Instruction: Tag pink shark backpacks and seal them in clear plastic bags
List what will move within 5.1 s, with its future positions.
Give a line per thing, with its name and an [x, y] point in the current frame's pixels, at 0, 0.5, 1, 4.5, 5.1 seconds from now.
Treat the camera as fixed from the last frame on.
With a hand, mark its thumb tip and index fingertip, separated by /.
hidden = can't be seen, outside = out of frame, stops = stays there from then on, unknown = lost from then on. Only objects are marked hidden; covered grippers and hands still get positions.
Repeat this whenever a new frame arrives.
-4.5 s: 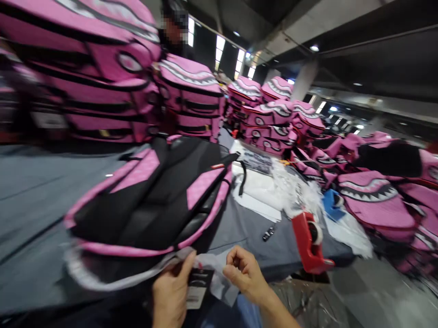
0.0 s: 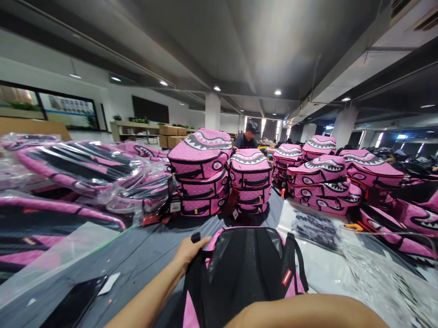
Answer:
pink and black shark backpack: [243, 278] [241, 276] [239, 280] [232, 277] [230, 277]
left hand: [204, 235]/[200, 244] [198, 233]/[194, 238] [175, 253]/[175, 268] [216, 267]/[215, 263] [218, 232]/[219, 236]
right hand: outside [197, 253]/[202, 257] [200, 271]/[209, 272] [245, 239]/[247, 224] [247, 249]/[246, 236]

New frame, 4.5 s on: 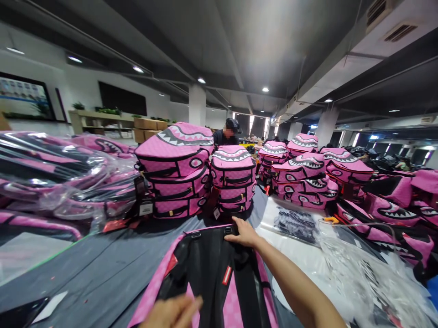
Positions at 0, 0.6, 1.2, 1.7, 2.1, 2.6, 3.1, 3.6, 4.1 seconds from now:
pink and black shark backpack: [209, 282] [206, 283] outside [202, 318] [205, 301] [203, 291] [204, 314] outside [198, 313]
left hand: [188, 274]/[188, 270] [195, 236]/[197, 239] [199, 266]/[200, 265] [225, 279]/[216, 257] [219, 278]/[218, 256] [219, 277]/[217, 258] [214, 266]/[215, 250] outside [217, 318]/[225, 304]
right hand: [224, 240]/[227, 225] [226, 251]/[225, 238] [221, 271]/[224, 257] [223, 249]/[224, 243] [234, 238]/[236, 233] [185, 247]/[188, 238] [191, 270]/[190, 252] [202, 306]/[204, 289] outside

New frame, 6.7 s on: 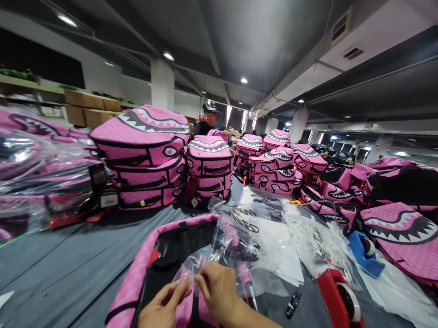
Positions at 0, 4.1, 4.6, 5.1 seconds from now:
clear plastic bag: [226, 255] [173, 282] stops
left hand: [188, 281]/[184, 285] outside/[208, 326] unknown
right hand: [195, 278]/[199, 286] [242, 317]/[243, 313] outside/[249, 327] outside

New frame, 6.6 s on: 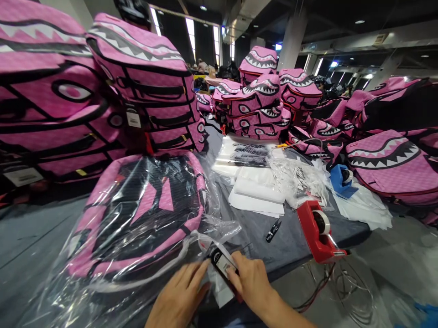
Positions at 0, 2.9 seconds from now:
pink and black shark backpack: [144, 214] [156, 210]
clear plastic bag: [136, 241] [153, 250]
left hand: [209, 276]/[220, 260] outside
right hand: [230, 272]/[229, 268] [244, 236]/[251, 244]

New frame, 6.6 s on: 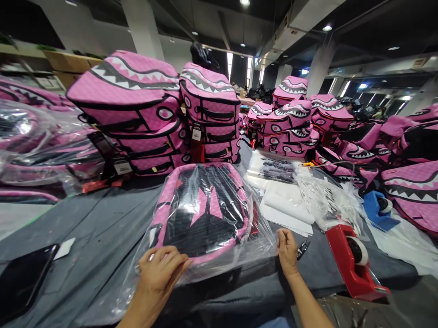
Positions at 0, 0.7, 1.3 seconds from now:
pink and black shark backpack: [204, 211] [200, 212] [195, 216]
left hand: [189, 260]/[187, 262] [197, 254]/[189, 266] [192, 259]/[190, 259]
right hand: [280, 231]/[277, 234] [371, 269]/[374, 277] [389, 289]/[390, 294]

